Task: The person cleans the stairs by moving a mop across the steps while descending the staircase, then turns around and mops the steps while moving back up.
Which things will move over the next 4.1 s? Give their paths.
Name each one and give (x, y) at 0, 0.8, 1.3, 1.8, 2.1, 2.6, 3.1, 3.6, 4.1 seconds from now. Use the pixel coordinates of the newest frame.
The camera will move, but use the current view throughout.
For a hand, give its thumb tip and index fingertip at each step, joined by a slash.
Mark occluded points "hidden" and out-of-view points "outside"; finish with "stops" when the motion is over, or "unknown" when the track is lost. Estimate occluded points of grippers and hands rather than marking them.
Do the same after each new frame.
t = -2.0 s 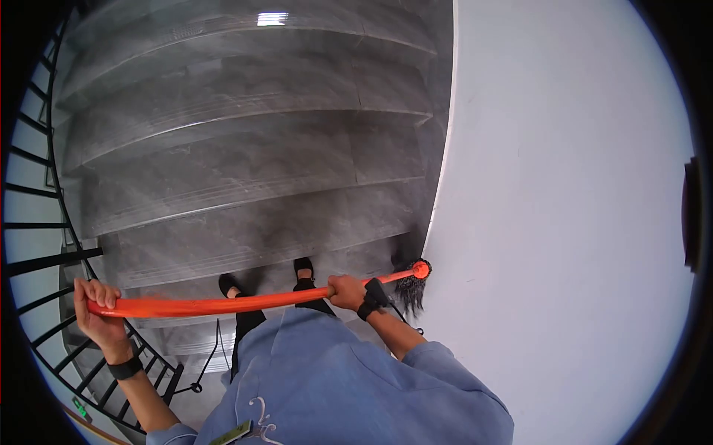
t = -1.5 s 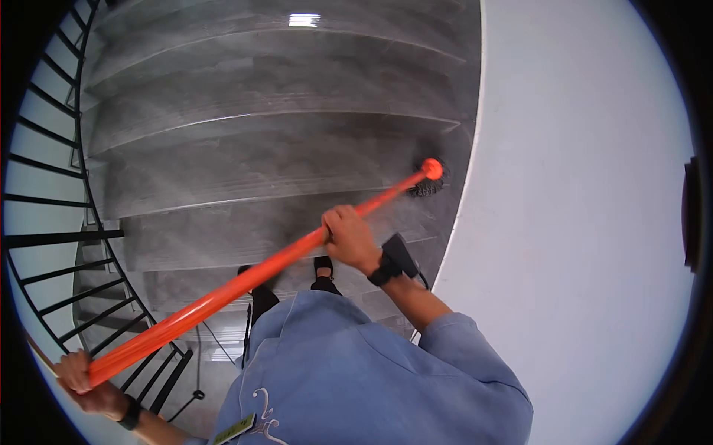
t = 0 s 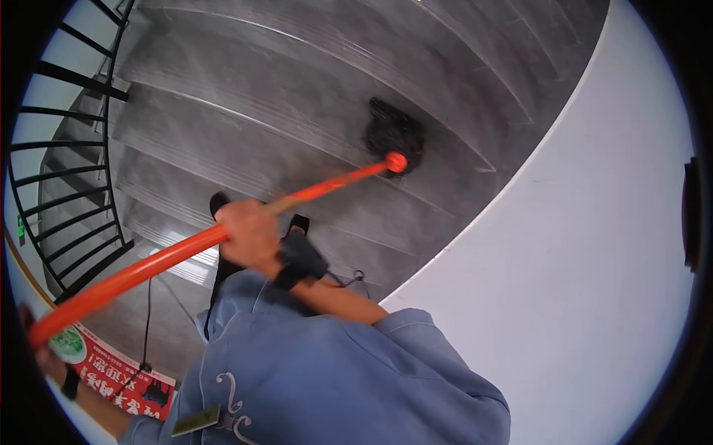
orange-handled string mop: (278, 206) (142, 174) hidden (57, 234) (190, 279) (93, 208) hidden (118, 122) hidden
right hand: (223, 228)/(229, 223) (165, 190)/(165, 189) (61, 176)/(59, 168) (95, 273)/(106, 261) (246, 241)/(267, 240) (118, 237)/(128, 237) (38, 215)/(37, 204) (318, 260)/(346, 269) unknown

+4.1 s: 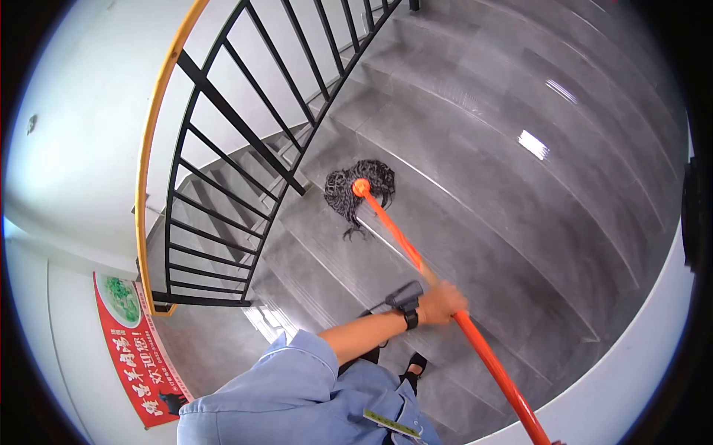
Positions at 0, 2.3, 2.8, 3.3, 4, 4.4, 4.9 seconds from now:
orange-handled string mop: hidden (357, 204) (379, 231) (401, 256) (373, 272) (471, 416) outside

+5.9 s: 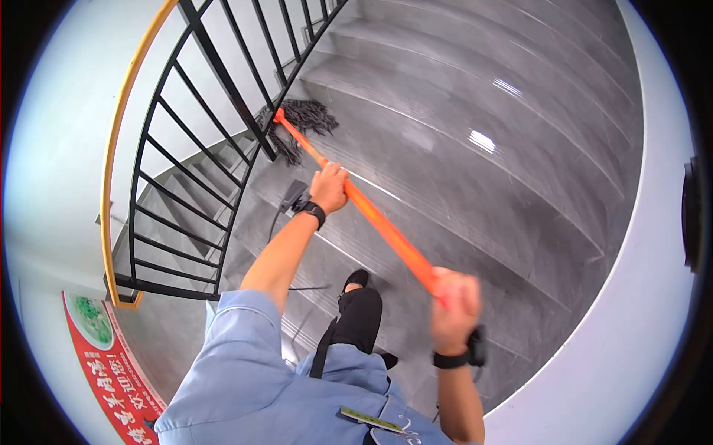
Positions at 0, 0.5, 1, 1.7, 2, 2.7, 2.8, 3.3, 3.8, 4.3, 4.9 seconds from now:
orange-handled string mop: (350, 190) (349, 215) (327, 201) (422, 228) (514, 302) (565, 408) (556, 415) (461, 398) (260, 233) (385, 351) (371, 310)
left hand: (347, 191)/(349, 177) (344, 208)/(347, 200) (329, 194)/(329, 188) (421, 234)/(414, 224) (521, 339)/(511, 330) (552, 410)/(553, 400) (545, 416)/(547, 406) (455, 391)/(456, 385) (278, 228)/(276, 223) (387, 343)/(387, 337) (394, 348)/(396, 343)
right hand: (463, 290)/(455, 300) (543, 372)/(533, 379) (360, 295)/(383, 257) (530, 378)/(523, 379) unknown

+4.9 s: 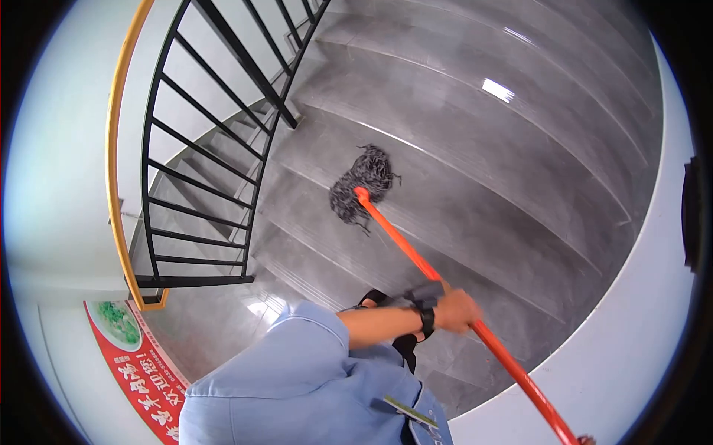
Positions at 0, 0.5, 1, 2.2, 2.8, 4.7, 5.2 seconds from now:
orange-handled string mop: (442, 285) (344, 189) hidden (384, 241) (353, 237) (516, 332) (417, 216)
left hand: (465, 323)/(466, 317) (355, 192)/(346, 183) unknown

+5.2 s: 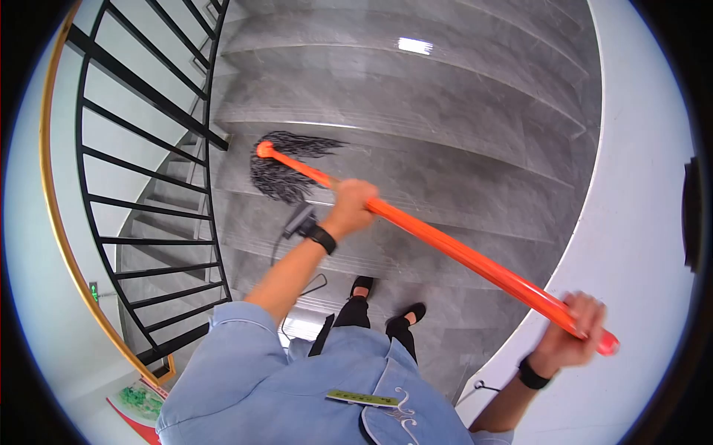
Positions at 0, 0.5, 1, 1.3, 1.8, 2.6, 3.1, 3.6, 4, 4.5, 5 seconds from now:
orange-handled string mop: (375, 206) (388, 239) (566, 293) (591, 281) (644, 226) (468, 262) (548, 245) (556, 248) (502, 286) (549, 233) (579, 233)
left hand: (384, 203)/(368, 204) (368, 234)/(366, 227) (557, 293)/(556, 289) (571, 279)/(576, 272) (646, 263)/(667, 191) outside/(170, 439) (480, 337)/(477, 345) (509, 252)/(509, 269) (270, 293)/(257, 262) (470, 352)/(458, 358) (585, 314)/(564, 326)
right hand: (597, 318)/(589, 330) (546, 339)/(540, 340) (604, 429)/(598, 425) (610, 380)/(601, 383) (652, 218)/(650, 226) (427, 247)/(441, 245) (521, 241)/(521, 232) (522, 241)/(529, 243) (488, 289)/(490, 285) (517, 228)/(522, 226) (541, 223)/(546, 226)

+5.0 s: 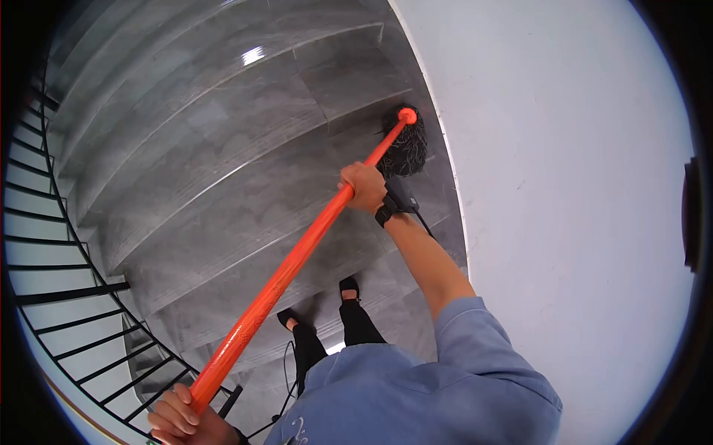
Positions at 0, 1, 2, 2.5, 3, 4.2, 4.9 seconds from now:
orange-handled string mop: (344, 195) (264, 268) (225, 367) (136, 410) (127, 417) (265, 336) (224, 345)
left hand: (152, 438)/(182, 437) (174, 441)/(189, 444) outside unknown
right hand: (340, 187)/(349, 185) (294, 243)/(301, 237) (295, 285)/(296, 284) (156, 386)/(148, 382) (158, 435)/(154, 424) (275, 318)/(277, 313) (244, 371)/(243, 364)

